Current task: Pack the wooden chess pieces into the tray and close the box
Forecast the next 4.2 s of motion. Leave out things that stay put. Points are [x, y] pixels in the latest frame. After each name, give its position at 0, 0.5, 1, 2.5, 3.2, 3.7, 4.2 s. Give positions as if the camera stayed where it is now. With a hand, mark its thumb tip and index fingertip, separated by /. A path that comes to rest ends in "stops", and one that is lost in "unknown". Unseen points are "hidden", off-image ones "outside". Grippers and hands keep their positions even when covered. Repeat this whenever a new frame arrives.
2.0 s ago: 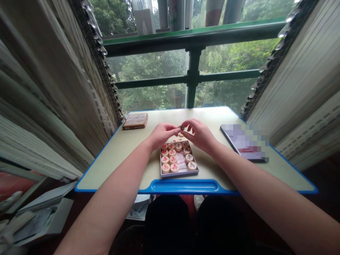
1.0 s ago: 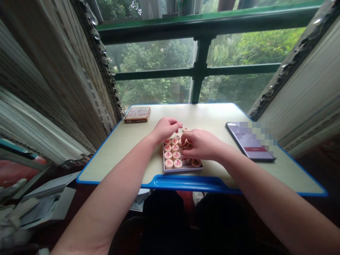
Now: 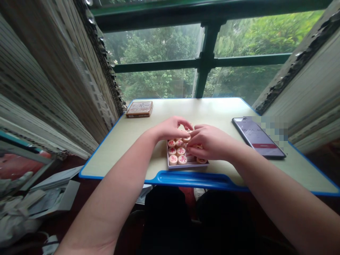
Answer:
round wooden chess piece, black character: hidden hidden hidden [202, 126] [202, 126] [199, 125] [188, 141]
left hand: [189, 136]/[193, 132] [187, 136]/[191, 137] [187, 135]/[190, 135] [187, 134]/[190, 135] [189, 130]/[188, 131] [181, 128]/[182, 127] [179, 125]/[180, 125]
right hand: [190, 147]/[192, 154] [192, 147]/[192, 153] [190, 144]/[190, 148] [211, 122]/[207, 123] [202, 125]/[201, 124] [199, 127]/[196, 125] [191, 144]/[188, 143]

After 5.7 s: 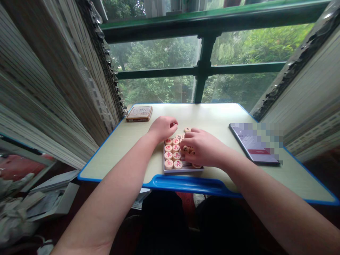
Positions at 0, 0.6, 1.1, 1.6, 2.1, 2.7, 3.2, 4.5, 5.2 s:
round wooden chess piece, black character: hidden hidden hidden hidden [202, 137] [200, 136] [196, 129] [185, 154] [184, 155]
round wooden chess piece, black character: [178, 135] [178, 135] [178, 135] [178, 135] [173, 130] stops
left hand: [176, 125]/[177, 126] [175, 125]/[177, 125] [181, 131]/[180, 135] [177, 129]/[179, 129] [176, 131]/[177, 129] [176, 133]/[176, 129] [175, 131]/[174, 125] stops
right hand: [185, 154]/[184, 152] [182, 150]/[184, 147] [184, 149]/[185, 148] [201, 135]/[197, 134] [201, 139]/[198, 136] [197, 138]/[198, 137] [193, 129]/[196, 129] [189, 157]/[185, 159] [187, 157]/[188, 161]

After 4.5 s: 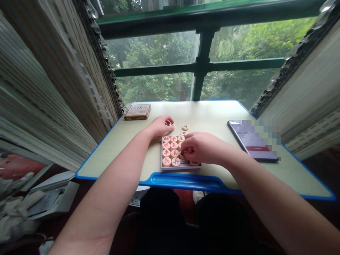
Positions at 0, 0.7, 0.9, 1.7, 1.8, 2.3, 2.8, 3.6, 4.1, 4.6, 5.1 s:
round wooden chess piece, black character: [172, 125] [172, 125] [172, 125] [173, 125] [173, 125] [173, 126] [173, 125] [174, 126] [178, 117] [184, 122] [186, 123]
left hand: [174, 129]/[173, 124] [174, 128]/[173, 124] [174, 128]/[174, 125] [175, 128]/[174, 125] [175, 128]/[175, 125] [175, 128]/[174, 124] [175, 128]/[174, 124] [176, 128]/[175, 125] [184, 123]/[181, 115] [189, 128]/[188, 119] [190, 131]/[188, 123]
right hand: [187, 154]/[184, 156] [185, 154]/[187, 158] [186, 154]/[182, 157] [184, 155]/[187, 156] [184, 155]/[187, 156] [183, 155]/[188, 155] [186, 157]/[186, 156] [187, 143]/[187, 145] [196, 119]/[194, 122] [188, 123]/[188, 126] [187, 122]/[190, 125]

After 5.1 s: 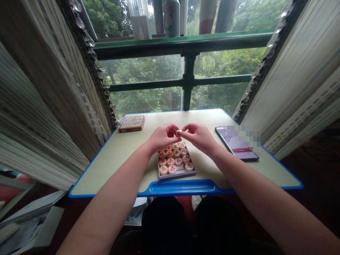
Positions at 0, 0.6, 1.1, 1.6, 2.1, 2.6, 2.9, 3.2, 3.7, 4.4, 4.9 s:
round wooden chess piece, black character: [178, 132] [181, 129] [179, 128] [179, 132] [179, 135] [178, 148] [177, 159] stops
left hand: [182, 140]/[180, 132] [181, 135]/[181, 126] [180, 132]/[181, 126] [179, 131]/[180, 132] [179, 135]/[180, 136] [174, 130]/[175, 130] [174, 131]/[176, 131] [174, 131]/[177, 131] [170, 126]/[172, 127] [169, 128]/[170, 129] [175, 139]/[176, 142]
right hand: [179, 132]/[182, 134] [183, 129]/[184, 132] [182, 133]/[180, 127] [181, 136]/[179, 131] [180, 139]/[179, 134] [180, 153]/[178, 148] [178, 163]/[180, 157] [178, 164]/[180, 158] [180, 151]/[175, 151] [179, 138]/[177, 138] [187, 132]/[182, 133]

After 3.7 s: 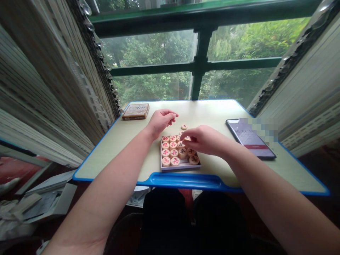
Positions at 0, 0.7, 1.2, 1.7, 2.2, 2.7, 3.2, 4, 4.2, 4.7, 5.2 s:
round wooden chess piece, dark character: [184, 127] [184, 127] [190, 126] [188, 126] [188, 127] [188, 128] [190, 129] [182, 151] [183, 150] [184, 149] [184, 159]
round wooden chess piece, dark character: [183, 132] [183, 132] [180, 131] [176, 128] stops
left hand: [176, 115]/[178, 116] [174, 117]/[176, 118] [181, 130]/[182, 133] [171, 129]/[177, 128] [175, 129]/[175, 128] stops
right hand: [185, 142]/[181, 142] [186, 128]/[184, 129] [195, 123]/[189, 124] [191, 127]/[186, 123] [190, 130]/[188, 127] [191, 129]/[186, 126] [190, 130]/[188, 129] [182, 154]/[186, 152] [183, 153]/[189, 151] [185, 154]/[187, 153] [189, 164]/[184, 161]

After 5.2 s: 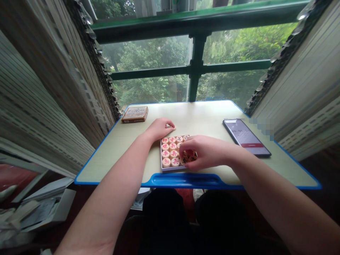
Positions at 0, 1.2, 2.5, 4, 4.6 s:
right hand: [189, 164]/[184, 161] [184, 153]/[184, 152] [185, 158]/[183, 158] [184, 159]/[188, 163] [184, 159]/[188, 163]

